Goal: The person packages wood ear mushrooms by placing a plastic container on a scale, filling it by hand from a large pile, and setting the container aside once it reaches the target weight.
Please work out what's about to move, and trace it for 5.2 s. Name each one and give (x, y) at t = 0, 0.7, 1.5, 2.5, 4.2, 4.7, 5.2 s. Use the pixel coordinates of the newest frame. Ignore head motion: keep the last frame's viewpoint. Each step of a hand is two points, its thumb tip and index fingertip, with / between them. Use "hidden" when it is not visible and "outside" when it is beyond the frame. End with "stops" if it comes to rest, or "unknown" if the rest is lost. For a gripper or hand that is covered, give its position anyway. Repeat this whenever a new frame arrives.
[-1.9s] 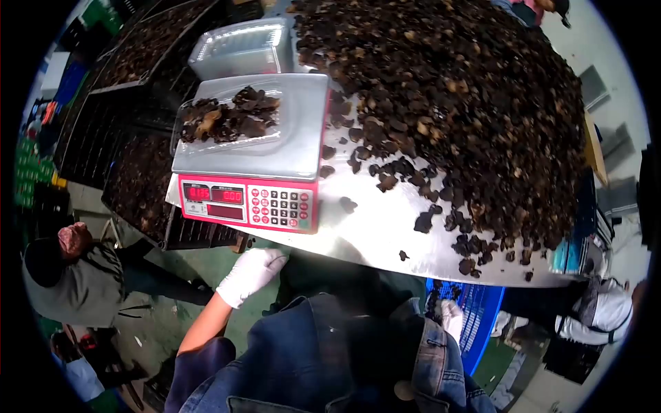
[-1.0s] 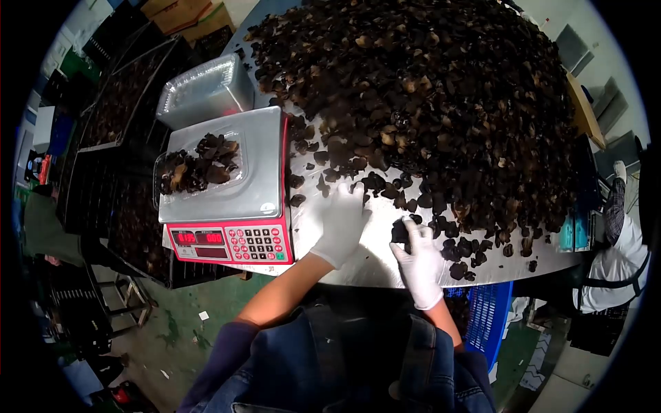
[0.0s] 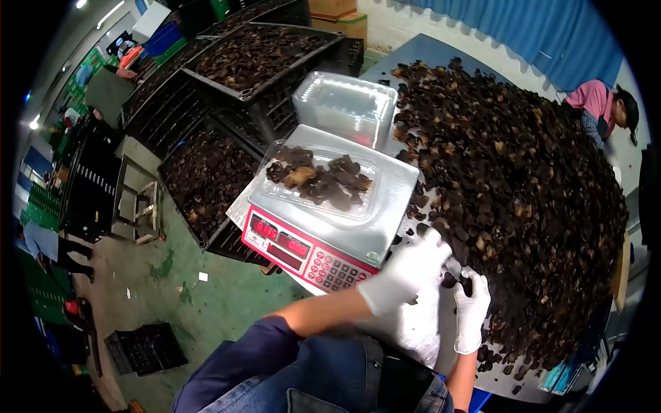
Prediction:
handful of wood ear mushrooms: (452, 273) (343, 175) (335, 178) (335, 178) hidden hidden hidden
handful of wood ear mushrooms: hidden hidden hidden (431, 243) (439, 242) (310, 163) (304, 164)
left hand: (430, 265)/(434, 260) (321, 166)/(323, 147) (277, 133)/(286, 123) (249, 153)/(256, 142) (416, 265)/(416, 256) (277, 170)/(279, 150) (243, 155)/(246, 144)
right hand: (459, 286)/(465, 275) (341, 192)/(361, 153) (414, 193)/(414, 178) (441, 248)/(453, 229) (447, 244)/(455, 230) (330, 181)/(331, 155) (416, 197)/(422, 180)

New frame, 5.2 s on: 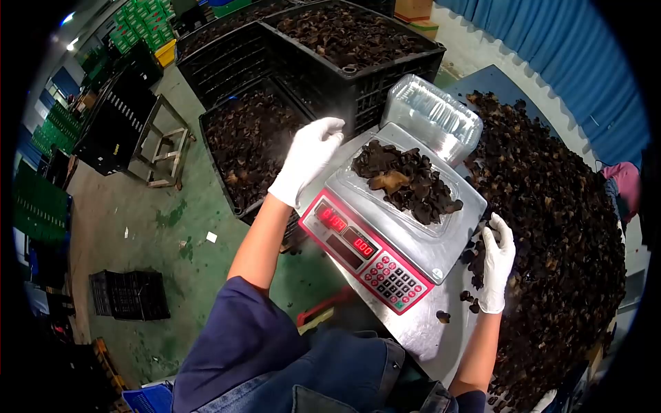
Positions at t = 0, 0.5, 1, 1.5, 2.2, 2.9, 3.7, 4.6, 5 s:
clear plastic container: (403, 184) (420, 197) (493, 303) outside hidden hidden hidden hidden hidden
red digital scale: (390, 219) (390, 219) (390, 219) (390, 219) (381, 202) (398, 216) (267, 245) (296, 227) (309, 220)
left hand: (339, 137)/(341, 125) (362, 166)/(375, 151) (465, 269)/(483, 254) (475, 336)/(495, 325) (344, 158)/(345, 143) (371, 160)/(373, 167) (197, 246)/(212, 243) (228, 201)/(236, 204) (245, 186)/(252, 189)
right hand: (485, 229)/(493, 215) (484, 215)/(482, 213) (525, 333)/(519, 320) outside outside (462, 248)/(449, 240) (311, 241)/(328, 226) (481, 234)/(489, 220) (453, 252)/(457, 237)

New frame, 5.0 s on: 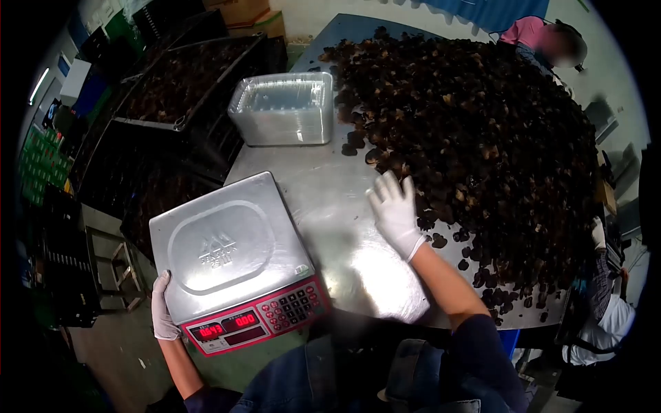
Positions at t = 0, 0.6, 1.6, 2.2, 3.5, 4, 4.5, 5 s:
red digital scale: (236, 263) (317, 222) (342, 217) stops
left hand: (164, 272)/(174, 270) (248, 201)/(258, 203) (457, 286)/(470, 237) (481, 279)/(496, 233) (570, 216)/(572, 216) (526, 198)/(536, 185) (513, 315)/(527, 304) (542, 247)/(558, 234)
right hand: (379, 208)/(373, 192) (419, 179)/(418, 157) (482, 244)/(520, 239) (534, 264)/(537, 260) (549, 259)/(554, 252) (551, 291)/(554, 287) (530, 299)/(560, 295) (552, 234)/(567, 241)

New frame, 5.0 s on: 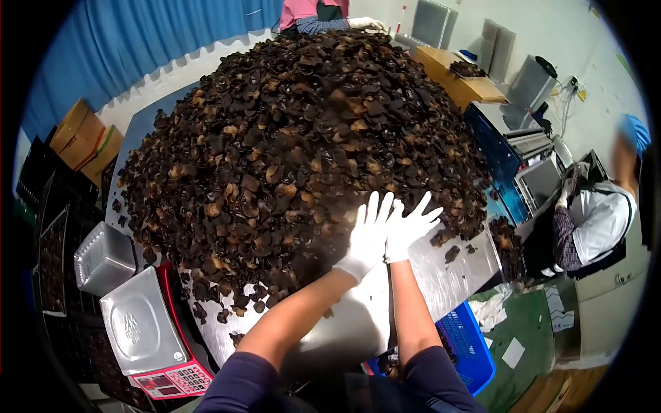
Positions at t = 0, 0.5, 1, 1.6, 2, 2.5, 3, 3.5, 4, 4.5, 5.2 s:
scoop of wood ear mushrooms: hidden hidden hidden hidden hidden (295, 300) (295, 300) (297, 282) (269, 229) (224, 145) hidden
left hand: (387, 230)/(399, 203) (398, 240)/(400, 204) (386, 355)/(398, 325) unknown
right hand: (399, 202)/(430, 193) (406, 206)/(435, 188) (365, 187)/(367, 173) (374, 186)/(379, 181) (430, 354)/(433, 342) (360, 345)/(358, 333) (322, 327)/(337, 287) (297, 300)/(329, 248) (258, 248)/(287, 204) (226, 132)/(266, 102) (356, 305)/(387, 279)

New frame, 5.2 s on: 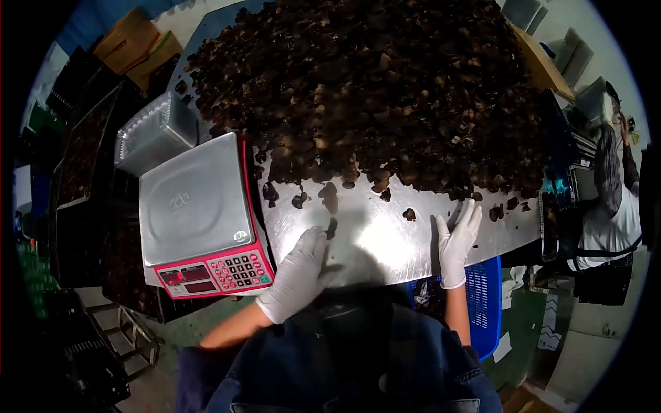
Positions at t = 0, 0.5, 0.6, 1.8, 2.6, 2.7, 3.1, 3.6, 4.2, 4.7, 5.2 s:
clear plastic container: hidden hidden hidden (156, 127) (193, 208) stops
left hand: (337, 272)/(323, 232) (362, 275)/(353, 230) (332, 259)/(330, 222) (134, 139)/(137, 136) (275, 271)/(275, 238) (312, 253)/(312, 222) (324, 222)/(324, 213) (376, 237)/(383, 218) (398, 227)/(404, 205) (399, 191)/(400, 184) (380, 234)/(378, 206)
right hand: (437, 217)/(472, 198) (366, 237)/(387, 204) (370, 234)/(391, 202) (398, 237)/(403, 222) (352, 227)/(358, 213) (364, 236)/(368, 231) (394, 259)/(396, 241) (455, 287)/(456, 278) (466, 268)/(472, 258) (428, 212)/(426, 208) (413, 206)/(423, 187)

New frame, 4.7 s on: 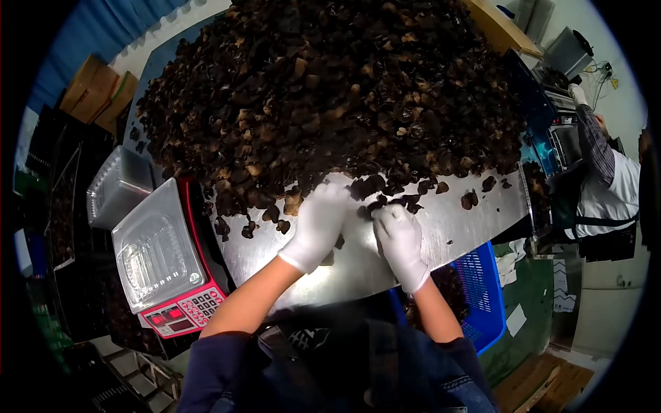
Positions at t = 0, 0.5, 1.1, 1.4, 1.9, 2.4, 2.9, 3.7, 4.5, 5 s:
left hand: (343, 203)/(343, 195) (331, 252)/(321, 225) (337, 272)/(313, 223) (335, 273)/(308, 224) (343, 184)/(339, 179) (421, 288)/(419, 279) (369, 230)/(368, 224) (331, 215)/(329, 211) (319, 282)/(300, 241) (312, 268)/(301, 235)
right hand: (381, 218)/(378, 215) (363, 215)/(371, 193) (372, 200)/(378, 185) (370, 162)/(379, 162) (364, 163)/(380, 151) (431, 185)/(433, 184) (416, 172)/(419, 170) (389, 230)/(389, 220) (394, 202)/(393, 189) (351, 200)/(349, 196)

